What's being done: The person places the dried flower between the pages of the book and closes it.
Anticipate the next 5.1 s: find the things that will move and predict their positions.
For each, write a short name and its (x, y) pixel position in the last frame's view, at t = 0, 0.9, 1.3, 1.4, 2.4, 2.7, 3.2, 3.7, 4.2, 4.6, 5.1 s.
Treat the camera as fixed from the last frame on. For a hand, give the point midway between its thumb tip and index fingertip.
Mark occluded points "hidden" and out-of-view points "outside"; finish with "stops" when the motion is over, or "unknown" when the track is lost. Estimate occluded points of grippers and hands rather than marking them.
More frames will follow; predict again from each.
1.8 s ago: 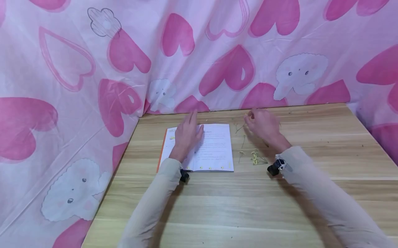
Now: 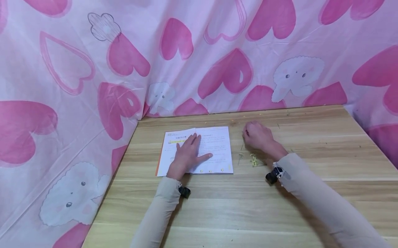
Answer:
orange dried flower sprig: (236, 131) (207, 141) (207, 141) (207, 141) (207, 141) (207, 141) (207, 141) (199, 139) hidden hidden hidden
right hand: (247, 135) (219, 152) (225, 135) (225, 135) (227, 135) (227, 133) (227, 134) (226, 137) unknown

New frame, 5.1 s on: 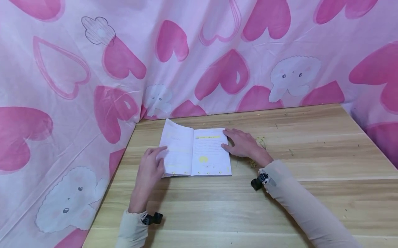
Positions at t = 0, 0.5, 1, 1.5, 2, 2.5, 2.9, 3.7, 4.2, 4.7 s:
thin dried flower stem with small head: hidden hidden hidden hidden hidden (243, 140) (243, 139) (231, 140) (210, 141) (208, 145)
left hand: (163, 154) (167, 164) (184, 147) (199, 140) (200, 140) (199, 139) (199, 139) (205, 144) stops

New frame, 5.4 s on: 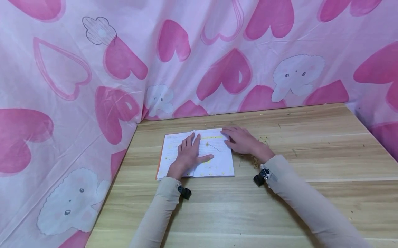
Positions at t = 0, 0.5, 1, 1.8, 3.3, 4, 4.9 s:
left hand: (207, 145) (208, 148) (227, 164) (233, 163) (220, 154) (200, 149) (175, 147)

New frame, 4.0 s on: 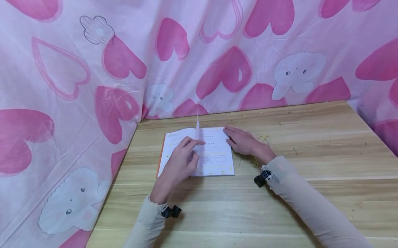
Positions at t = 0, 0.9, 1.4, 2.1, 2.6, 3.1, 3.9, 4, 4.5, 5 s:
left hand: (200, 149) (174, 147) (166, 153) (172, 156) (198, 138) (201, 141) stops

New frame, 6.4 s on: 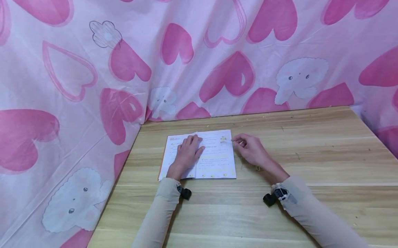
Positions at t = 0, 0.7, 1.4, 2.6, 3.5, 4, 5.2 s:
branched yellow dried flower sprig: (225, 140) (217, 144) (216, 147) (215, 148) (215, 148) (215, 148) hidden
left hand: (203, 143) (203, 143) (203, 143) (203, 143) (238, 164) (237, 162) (209, 141)
right hand: (234, 143) (223, 145) (221, 153) (231, 141) (231, 141) (233, 136) (230, 140)

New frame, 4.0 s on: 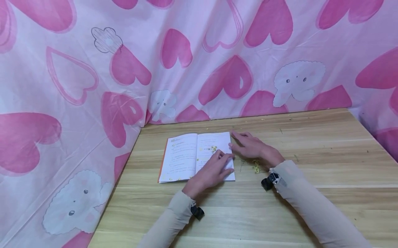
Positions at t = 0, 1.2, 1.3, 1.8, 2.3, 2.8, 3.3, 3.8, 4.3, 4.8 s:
left hand: (235, 163) (207, 142) (202, 143) (179, 147) (171, 152) (172, 161) (193, 151) (205, 150) stops
right hand: (232, 138) (229, 143) (229, 142) (229, 142) (228, 142) (228, 142) (229, 142) (229, 142) (238, 141) (259, 156)

